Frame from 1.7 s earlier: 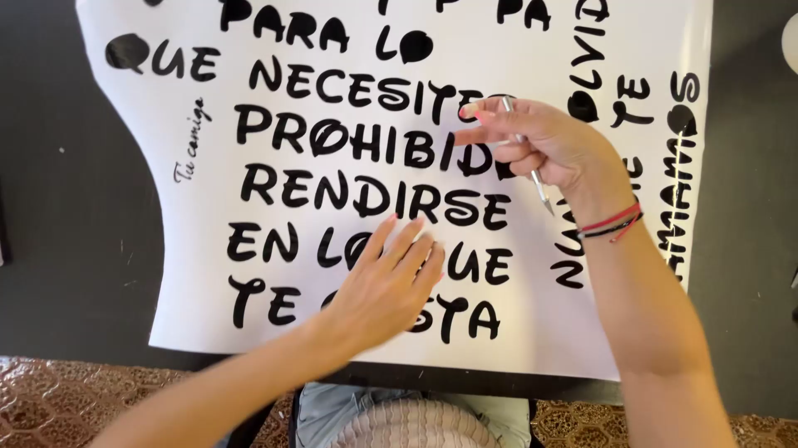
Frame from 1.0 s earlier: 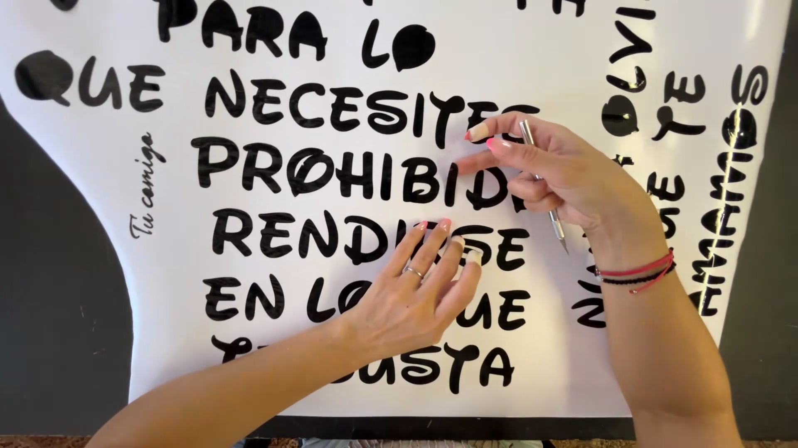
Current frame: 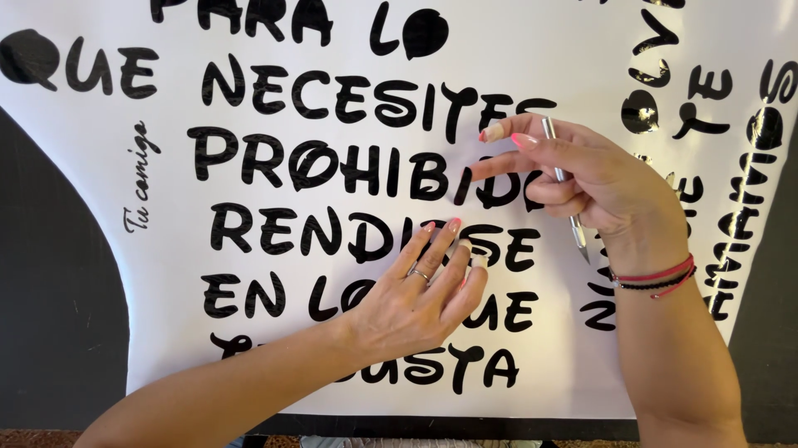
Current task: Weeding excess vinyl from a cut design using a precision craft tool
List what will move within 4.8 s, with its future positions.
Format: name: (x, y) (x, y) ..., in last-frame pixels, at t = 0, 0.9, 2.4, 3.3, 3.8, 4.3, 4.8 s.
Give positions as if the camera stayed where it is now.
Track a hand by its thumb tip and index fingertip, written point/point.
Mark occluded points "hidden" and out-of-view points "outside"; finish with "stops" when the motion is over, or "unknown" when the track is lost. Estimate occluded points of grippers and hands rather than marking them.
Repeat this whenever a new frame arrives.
silver craft knife: (565, 184) (561, 186) (524, 116) hidden hidden (683, 181) (654, 197)
left hand: (474, 280)/(478, 272) (486, 291)/(485, 249) (484, 301)/(492, 242) unknown
right hand: (512, 139)/(487, 139) (509, 138)/(492, 140) (501, 138)/(541, 71) unknown

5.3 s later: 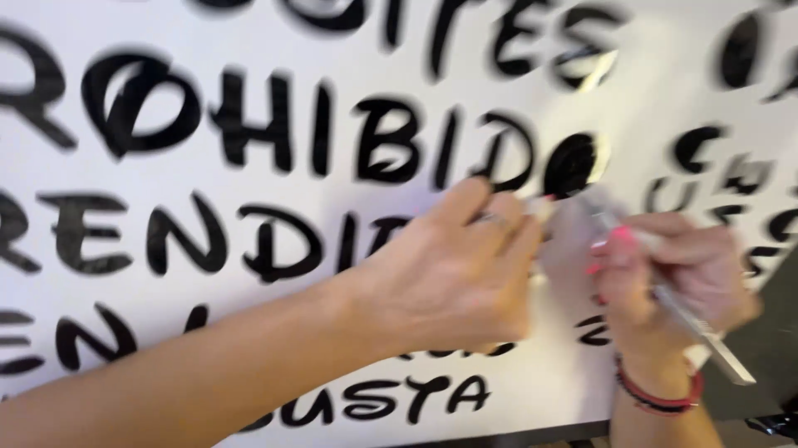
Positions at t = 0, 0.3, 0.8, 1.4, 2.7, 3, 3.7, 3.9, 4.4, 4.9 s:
silver craft knife: (667, 299) (668, 266) (649, 287) (657, 261) hidden outside (734, 248) (760, 260) outside outside
left hand: (525, 245)/(491, 279) (558, 229)/(548, 240) (578, 231)/(591, 137) (467, 133)/(540, 75) (585, 190)/(562, 231) (628, 222)/(676, 178) (649, 217)/(716, 121) (655, 174)/(727, 138) (691, 144)/(659, 173) (613, 164)/(566, 216)
right hand: (628, 230)/(626, 251) (656, 220)/(634, 235) (615, 220)/(618, 231) (625, 194)/(611, 220) outside (784, 198)/(788, 219) (710, 184)/(723, 198) (739, 204)/(755, 218) outside outside

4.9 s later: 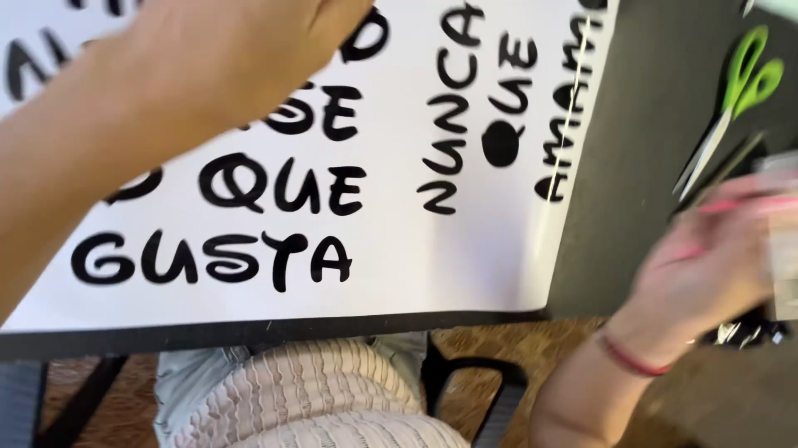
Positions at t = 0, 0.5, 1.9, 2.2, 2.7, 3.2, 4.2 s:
silver craft knife: (742, 203) (567, 211) (427, 22) outside outside outside outside
left hand: outside/(320, 19) (430, 207)/(455, 170) (355, 3)/outside outside outside (331, 22)/outside (343, 13)/outside
right hand: (754, 202)/(792, 194) (549, 186)/(547, 181) outside outside outside outside outside

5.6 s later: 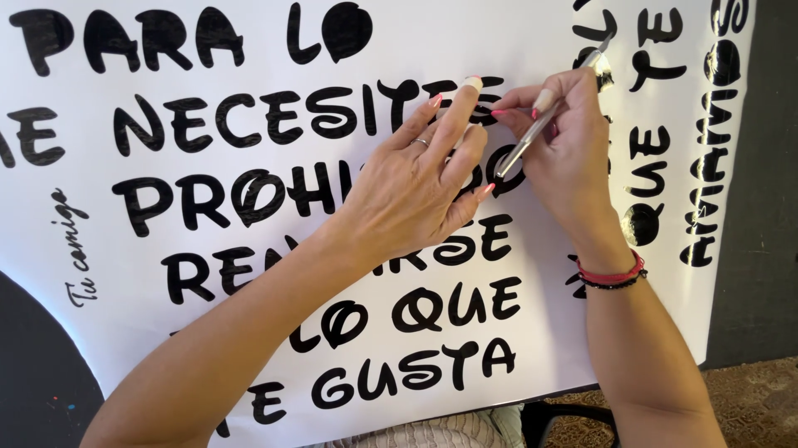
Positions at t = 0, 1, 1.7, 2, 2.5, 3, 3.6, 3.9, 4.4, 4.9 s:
silver craft knife: (552, 109) (546, 104) (548, 111) (548, 115) (544, 113) (563, 111) (611, 115) (630, 124) (622, 149) (548, 208)
left hand: (495, 183)/(476, 135) (436, 121)/(502, 71) (446, 113)/(493, 67) (447, 115)/(492, 78) (453, 117)/(502, 70) (456, 115)/(487, 52) (444, 117)/(504, 98) (492, 131)/(520, 129) (471, 126)/(521, 115) (462, 133)/(527, 110)
right hand: (505, 107)/(544, 109) (493, 117)/(528, 106) (498, 117)/(521, 119) (497, 115)/(517, 123) (505, 107)/(509, 115) (515, 88)/(546, 105) (611, 99)/(586, 78) (606, 98)/(548, 130) (597, 125)/(566, 119) (525, 163)/(541, 176)

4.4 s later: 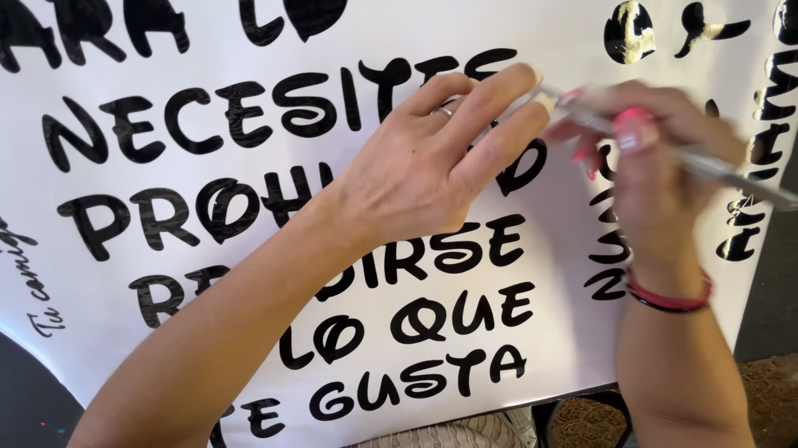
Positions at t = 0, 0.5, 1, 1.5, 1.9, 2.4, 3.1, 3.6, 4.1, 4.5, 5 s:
silver craft knife: (661, 147) (564, 212) (553, 217) (537, 214) (536, 207) (552, 208) (566, 211) (606, 173) stops
left hand: (472, 120)/(535, 109) (462, 124)/(542, 100) (475, 123)/(540, 100) (473, 126)/(542, 102) (472, 126)/(543, 102) (469, 124)/(541, 98) (468, 119)/(535, 90) (475, 121)/(442, 160) (479, 133)/(491, 149) (495, 132)/(501, 156) (477, 129)/(494, 155)
right hand: (632, 119)/(591, 105) (538, 157)/(557, 176) (532, 155)/(551, 181) (520, 156)/(536, 180) (526, 152)/(537, 178) (518, 151)/(547, 177) (517, 155)/(548, 172) (541, 135)/(561, 145) (534, 141)/(557, 148) (531, 145)/(558, 150) (531, 138)/(556, 149)

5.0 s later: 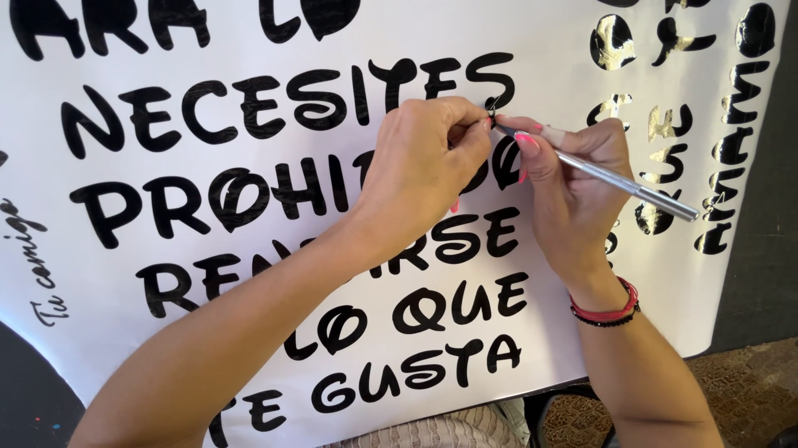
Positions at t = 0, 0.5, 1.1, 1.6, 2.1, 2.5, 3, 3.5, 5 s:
silver craft knife: (595, 171) (643, 151) (676, 152) (676, 145) (678, 145) (674, 122) (670, 218) (692, 222) (502, 145)
small black vinyl scrap: (491, 116) (551, 86) (585, 78) (576, 83) (576, 86) (583, 86) (540, 149) (511, 174) hidden
left hand: (479, 127)/(494, 152) (471, 127)/(481, 156) (519, 197)/(534, 199) (495, 163)/(515, 160) (507, 157)/(494, 139) (518, 133)/(500, 116) (521, 131)/(511, 120) (491, 116)/(505, 114) (358, 109)/(406, 57)
right hand: (529, 136)/(551, 146) (589, 105)/(614, 127) (646, 107)/(640, 123) (641, 101)/(638, 119) (643, 103)/(634, 122) (674, 100)/(634, 108) (600, 177)/(583, 206) (648, 207)/(598, 229) (468, 96)/(475, 116)

